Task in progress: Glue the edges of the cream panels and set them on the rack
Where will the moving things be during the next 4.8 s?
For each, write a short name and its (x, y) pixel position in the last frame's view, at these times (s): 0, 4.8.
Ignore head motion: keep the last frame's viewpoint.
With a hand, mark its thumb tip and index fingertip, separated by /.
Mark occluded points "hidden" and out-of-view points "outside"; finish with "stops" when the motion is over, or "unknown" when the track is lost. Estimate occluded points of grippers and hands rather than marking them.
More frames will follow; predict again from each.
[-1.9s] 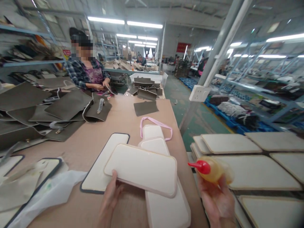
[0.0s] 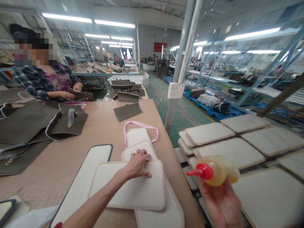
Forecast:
glue bottle with red nozzle: (216, 171) outside
right hand: (223, 168)/(215, 163) outside/(289, 210)

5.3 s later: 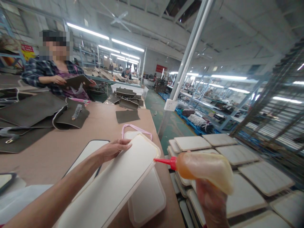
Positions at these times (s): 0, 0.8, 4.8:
glue bottle with red nozzle: (200, 167) (194, 166) hidden
cream panel: (115, 184) (122, 182) (123, 161)
left hand: (134, 146)/(138, 146) (137, 144)/(136, 145) (120, 126)/(122, 130)
right hand: (199, 176)/(212, 156) (193, 173)/(201, 155) unknown

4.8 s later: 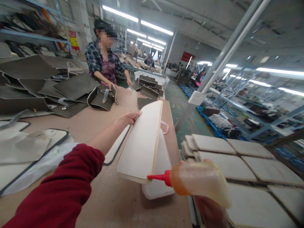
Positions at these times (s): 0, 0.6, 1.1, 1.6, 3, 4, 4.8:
glue bottle with red nozzle: hidden (214, 152) (194, 146) (178, 142) (178, 143) (194, 147) (175, 168)
cream panel: (142, 142) (148, 155) (151, 157) (151, 157) (144, 156) (144, 155) (144, 154)
left hand: (143, 111)/(144, 115) (149, 125)/(149, 126) (150, 128)/(150, 129) (149, 128)/(150, 130) (138, 153)/(139, 144) (135, 152)/(135, 141) (136, 151)/(136, 140)

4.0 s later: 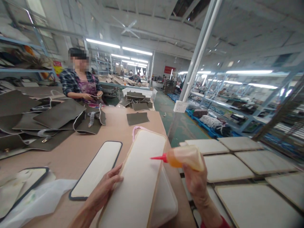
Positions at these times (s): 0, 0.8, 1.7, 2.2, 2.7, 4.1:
glue bottle with red nozzle: (183, 158) (169, 185) (193, 203) outside hidden hidden
right hand: (181, 164)/(190, 151) (175, 185)/(181, 163) (200, 205)/(207, 184) outside unknown

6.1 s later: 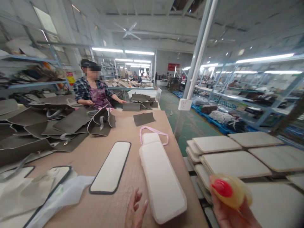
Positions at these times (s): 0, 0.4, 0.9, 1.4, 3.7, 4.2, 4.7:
glue bottle with red nozzle: (230, 191) (196, 144) (182, 143) (181, 146) (203, 152) (202, 150) (203, 149)
cream panel: (161, 179) (161, 179) (154, 171) (154, 170) hidden (167, 205) (162, 199)
left hand: (143, 200)/(137, 191) (147, 163)/(140, 158) (147, 153)/(139, 149) (147, 154)/(141, 149) unknown
right hand: (240, 190)/(228, 183) (198, 142)/(197, 140) (184, 140)/(185, 140) (183, 143)/(183, 144) (207, 150)/(204, 149) (205, 148)/(203, 144) (206, 148)/(203, 144)

